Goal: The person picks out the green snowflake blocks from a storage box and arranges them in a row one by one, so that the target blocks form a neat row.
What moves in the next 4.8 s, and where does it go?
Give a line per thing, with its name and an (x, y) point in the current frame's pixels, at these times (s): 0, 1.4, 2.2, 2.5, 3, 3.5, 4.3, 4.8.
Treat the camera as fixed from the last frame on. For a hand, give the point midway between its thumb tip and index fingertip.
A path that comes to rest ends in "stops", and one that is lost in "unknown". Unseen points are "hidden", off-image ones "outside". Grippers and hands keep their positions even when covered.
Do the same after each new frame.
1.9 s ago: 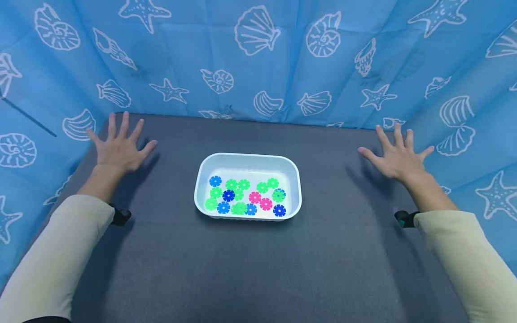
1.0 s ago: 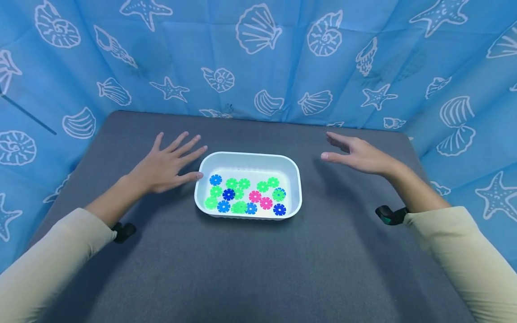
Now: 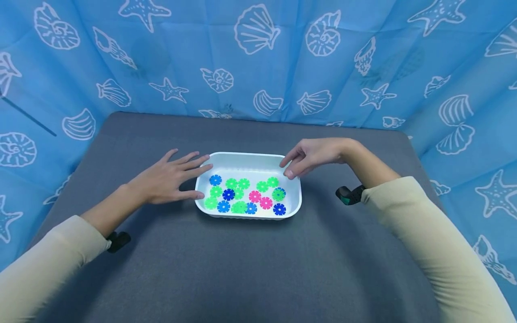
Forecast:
green snowflake block: (279, 194) (276, 201) (276, 211) (276, 213) hidden hidden (268, 212) (272, 205)
right hand: (289, 171) (275, 194) (274, 204) (274, 208) (272, 214) (272, 216) (270, 214) (274, 200)

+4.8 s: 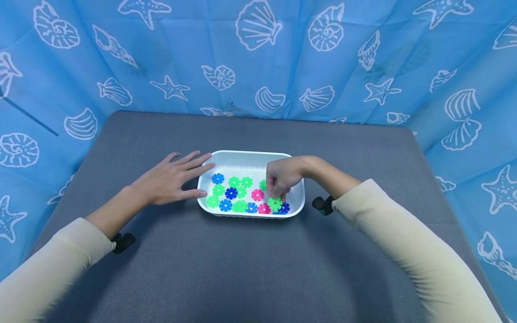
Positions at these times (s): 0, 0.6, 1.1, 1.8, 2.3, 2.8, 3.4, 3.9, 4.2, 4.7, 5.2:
green snowflake block: (275, 204) (301, 163) (311, 168) (309, 172) stops
right hand: (277, 198) (306, 161) (318, 164) (316, 168) (315, 166) (315, 165) (312, 152) (282, 161) (276, 168) (272, 171) (268, 178)

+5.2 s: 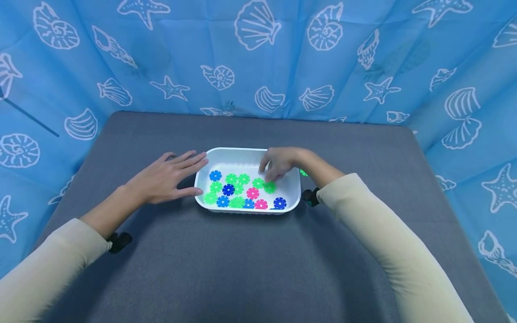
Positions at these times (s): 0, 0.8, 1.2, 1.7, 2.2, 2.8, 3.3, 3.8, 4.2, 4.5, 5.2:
green snowflake block: (270, 187) (267, 205) (267, 208) hidden hidden (268, 204) (283, 186) (309, 173) (320, 173) stops
right hand: (268, 177) (269, 198) (267, 203) (262, 204) (263, 207) (269, 198) (285, 179) (314, 166) (324, 169) stops

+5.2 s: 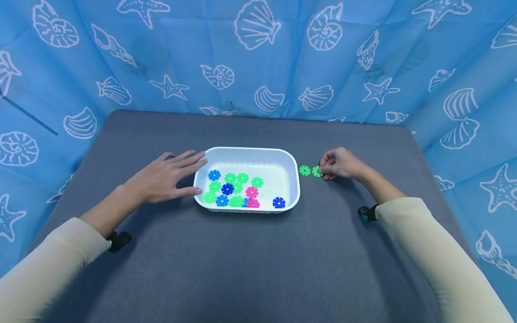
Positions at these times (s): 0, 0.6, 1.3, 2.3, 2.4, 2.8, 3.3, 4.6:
green snowflake block: (258, 182) (258, 182) (258, 182) (258, 182) (258, 182) (258, 182) (257, 189) (269, 205)
right hand: (325, 170) (326, 171) (308, 152) (265, 169) (264, 169) (262, 174) (263, 183) (268, 199)

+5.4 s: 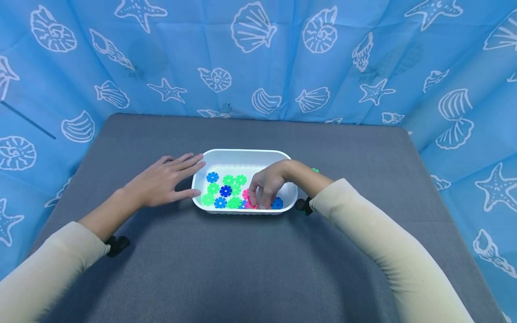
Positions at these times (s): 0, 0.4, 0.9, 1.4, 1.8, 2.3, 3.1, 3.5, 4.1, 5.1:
green snowflake block: hidden hidden hidden hidden hidden (259, 206) (297, 179) (318, 170) (330, 175) (326, 175)
right hand: (264, 209) (262, 210) (259, 210) (261, 210) (260, 213) (268, 205) (302, 177) (323, 168) (338, 172) (336, 173)

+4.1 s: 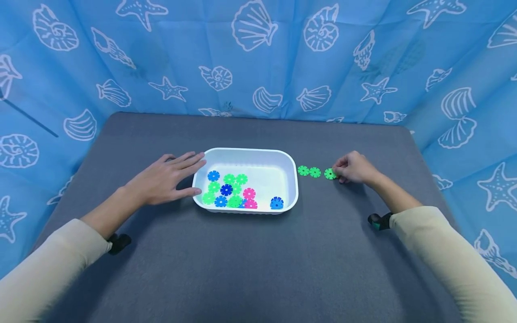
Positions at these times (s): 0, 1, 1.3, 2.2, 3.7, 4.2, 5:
right hand: (339, 171) (337, 173) (338, 173) (274, 154) (237, 194) (236, 199) (244, 206)

